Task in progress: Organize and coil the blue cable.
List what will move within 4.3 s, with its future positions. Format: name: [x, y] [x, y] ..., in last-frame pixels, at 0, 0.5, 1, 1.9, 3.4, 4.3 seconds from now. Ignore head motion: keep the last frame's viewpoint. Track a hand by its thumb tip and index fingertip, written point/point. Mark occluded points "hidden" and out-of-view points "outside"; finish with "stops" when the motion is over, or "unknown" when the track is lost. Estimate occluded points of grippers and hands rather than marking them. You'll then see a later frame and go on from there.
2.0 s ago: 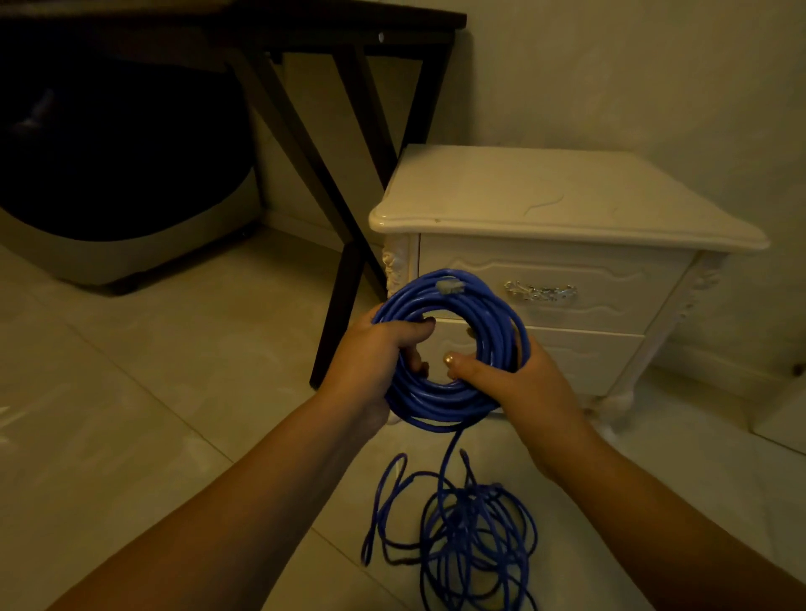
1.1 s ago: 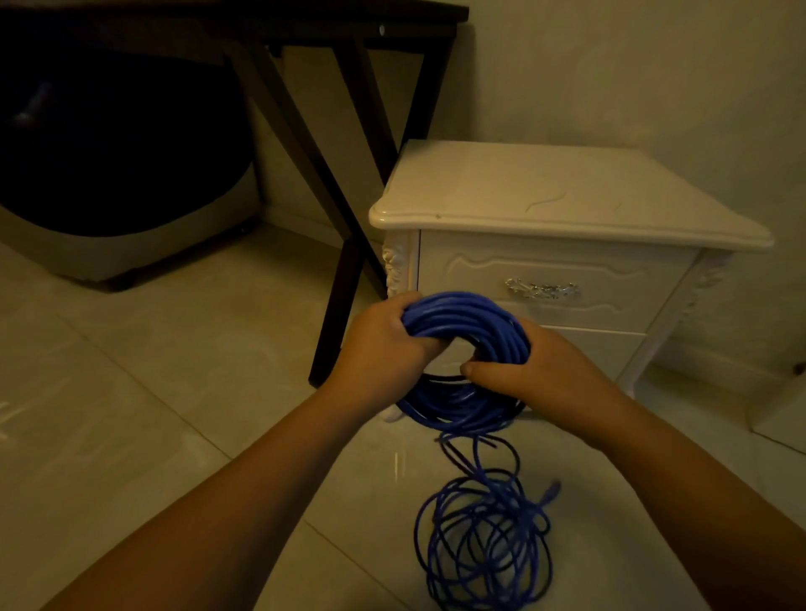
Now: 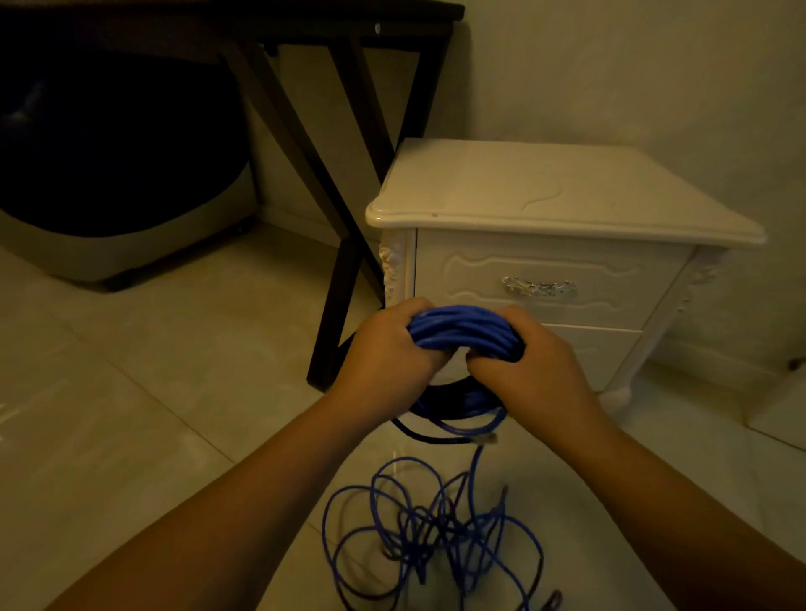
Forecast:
blue network cable: [456, 401] [441, 392] [446, 442] [449, 397] [457, 387] [439, 370]
left hand: [455, 338]/[451, 328] [423, 324]/[415, 322] [456, 388]/[463, 352] [436, 331]/[426, 307] [440, 326]/[432, 293] [419, 305]/[414, 309]
right hand: [470, 354]/[473, 332] [445, 355]/[458, 332] [448, 372]/[447, 344] [453, 352]/[456, 341] [464, 351]/[468, 331] [484, 314]/[453, 298]

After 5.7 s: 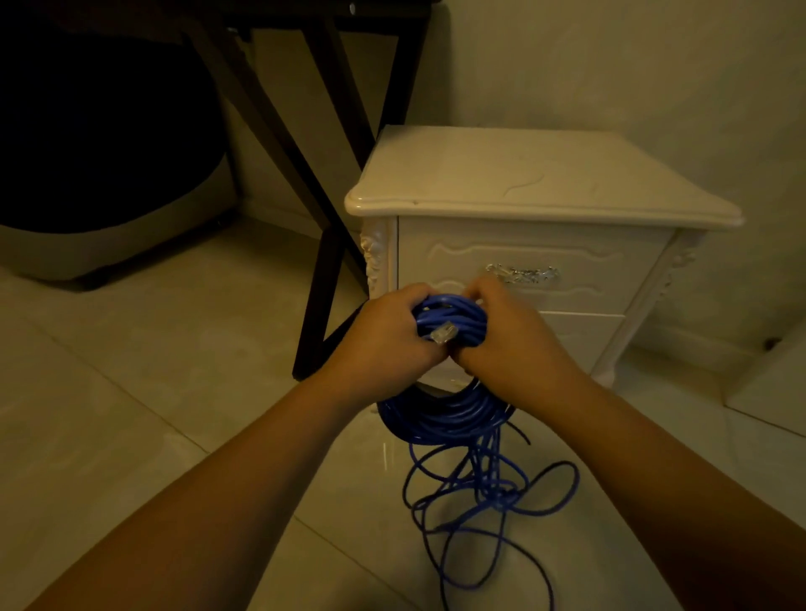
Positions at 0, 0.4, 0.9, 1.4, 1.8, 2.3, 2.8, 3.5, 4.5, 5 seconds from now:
blue network cable: [451, 416] [437, 382] [453, 390] [456, 398] [434, 372] [434, 366] [427, 381] [449, 377] [458, 388] [461, 391]
left hand: [449, 339]/[447, 313] [410, 300]/[406, 277] [424, 365]/[429, 282] [440, 324]/[437, 296] [406, 290]/[398, 277] [410, 291]/[404, 271] [409, 305]/[404, 286] [425, 308]/[422, 304] [431, 321]/[441, 290] [436, 326]/[445, 278]
right hand: [444, 342]/[455, 305] [451, 332]/[444, 312] [470, 337]/[469, 312] [441, 337]/[450, 301] [440, 331]/[461, 312] [451, 305]/[450, 280] [483, 292]/[463, 276] [454, 320]/[454, 300] [467, 327]/[466, 311] [466, 327]/[460, 316]

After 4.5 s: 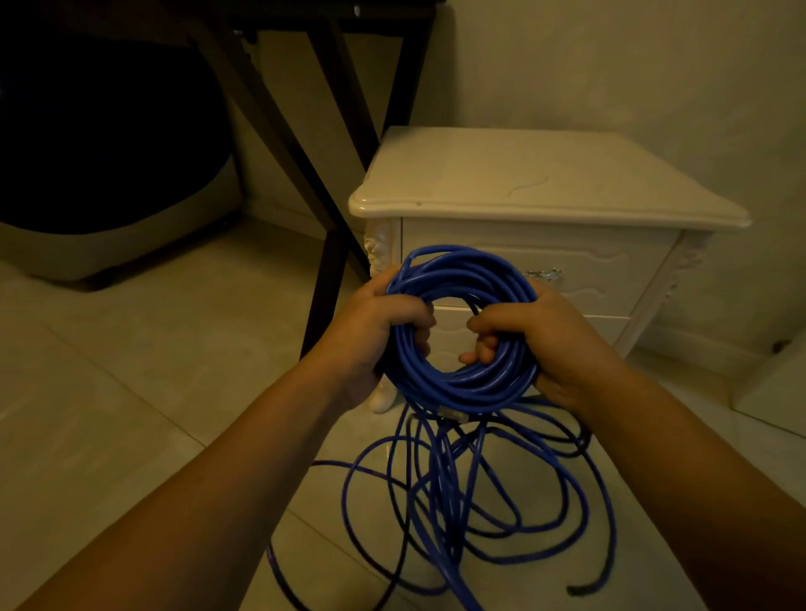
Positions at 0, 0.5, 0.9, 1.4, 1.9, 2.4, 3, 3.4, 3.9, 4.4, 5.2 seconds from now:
blue network cable: [461, 391] [464, 393] [464, 388] [470, 389] [532, 336] [566, 316] [565, 310] [609, 301] [498, 360] [455, 366] [434, 378]
left hand: [434, 323]/[444, 292] [439, 328]/[448, 280] [434, 319]/[441, 285] [420, 270]/[469, 316] [477, 419]/[491, 414] [446, 401]/[443, 406] [537, 413]/[480, 400] [439, 397]/[439, 407] [414, 324]/[428, 340] [412, 315]/[438, 318] [436, 319]/[456, 303]
right hand: [470, 329]/[469, 313] [469, 329]/[464, 318] [468, 325]/[466, 316] [480, 342]/[465, 326] [529, 298]/[517, 289] [574, 273]/[566, 271] [569, 272]/[560, 263] [625, 250]/[605, 238] [547, 316]/[552, 291] [526, 339]/[529, 321] [502, 361]/[493, 331]

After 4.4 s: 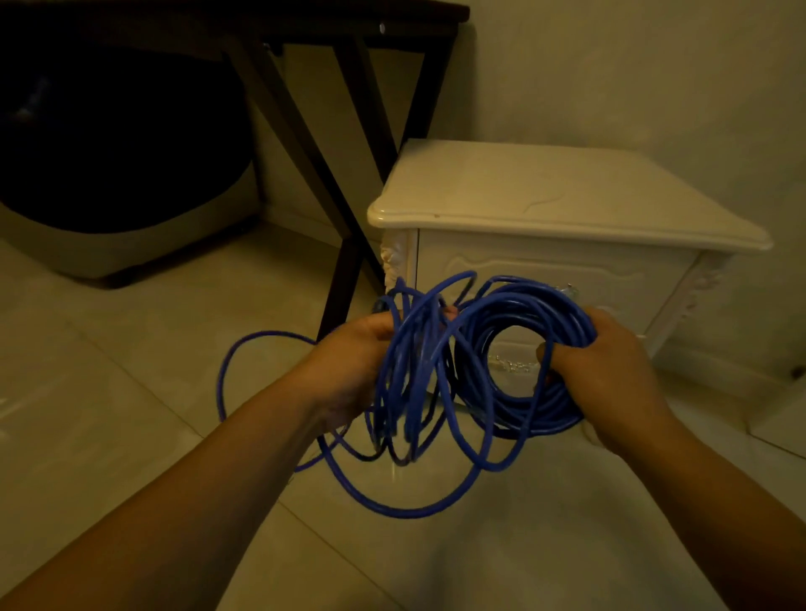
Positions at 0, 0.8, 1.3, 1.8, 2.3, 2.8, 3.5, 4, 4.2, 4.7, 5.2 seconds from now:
blue network cable: [469, 378] [447, 389] [435, 425] [444, 465] [445, 377] [451, 407] [468, 387] [472, 380] [472, 392] [457, 393] [440, 376]
left hand: [428, 326]/[454, 330] [451, 331]/[472, 316] unknown
right hand: [540, 354]/[544, 336] [516, 375]/[508, 344] [492, 395]/[472, 353] [449, 367]/[455, 324] [501, 431]/[499, 404] [462, 345]/[458, 320] [484, 348]/[488, 338] [493, 339]/[502, 307] [499, 338]/[498, 307] [464, 350]/[472, 316] [493, 315]/[475, 300]

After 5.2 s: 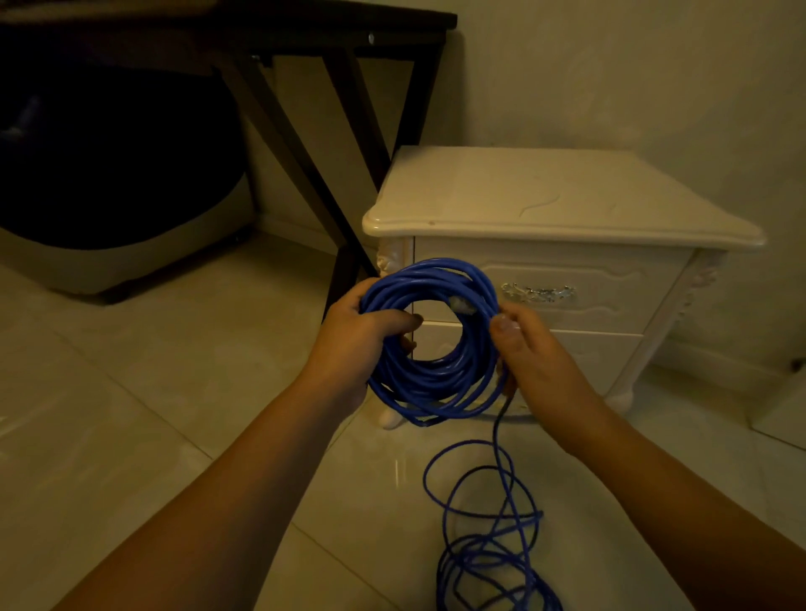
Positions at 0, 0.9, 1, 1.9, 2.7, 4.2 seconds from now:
blue network cable: [441, 385] [490, 384] [493, 383] [466, 400] [470, 414] [476, 435]
left hand: [418, 319]/[416, 289] [492, 361]/[468, 267] [481, 400]/[489, 294] [449, 349]/[446, 342] [453, 365]/[462, 336] [457, 356]/[454, 331]
right hand: [492, 323]/[474, 308] [504, 342]/[504, 323] [494, 354]/[487, 335] [473, 361]/[475, 349] [466, 368]/[469, 325] [467, 358]/[482, 307]

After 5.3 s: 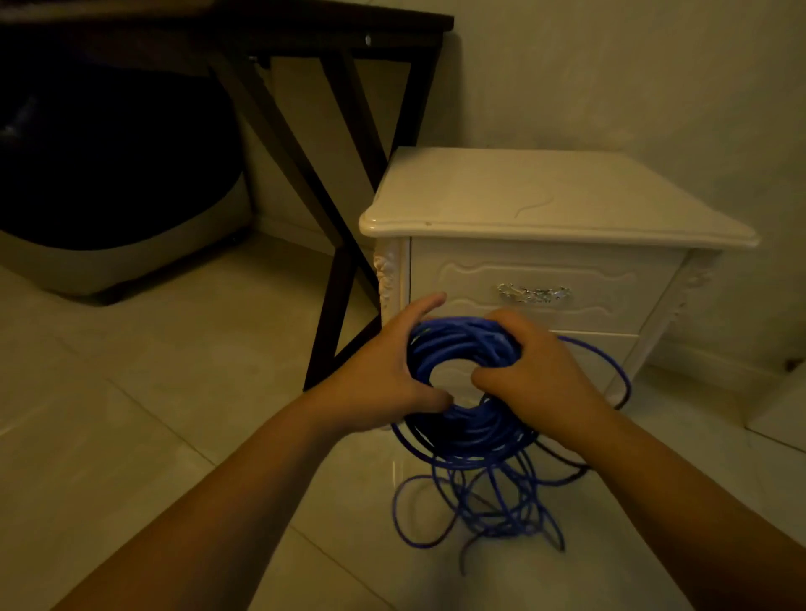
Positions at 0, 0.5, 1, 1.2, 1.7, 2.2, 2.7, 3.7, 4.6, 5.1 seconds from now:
blue network cable: [469, 431] [462, 406] [463, 390] [465, 411] [467, 406] [460, 396] [472, 444] [494, 369] [541, 333] [542, 338]
left hand: [453, 397]/[452, 296] [438, 342]/[432, 323] [454, 346]/[447, 325] [458, 382]/[451, 298] [454, 342]/[454, 316] [446, 334]/[446, 331] [456, 383]/[466, 334] [423, 288]/[447, 309] [516, 377]/[509, 371] [507, 373]/[518, 376]
right hand: [470, 376]/[463, 340] [465, 374]/[464, 330] [479, 363]/[478, 355] [491, 368]/[492, 354] [470, 359]/[476, 316] [468, 350]/[473, 336] [460, 381]/[461, 350] [513, 329]/[523, 323] [573, 306]/[558, 284] [571, 311]/[573, 299]

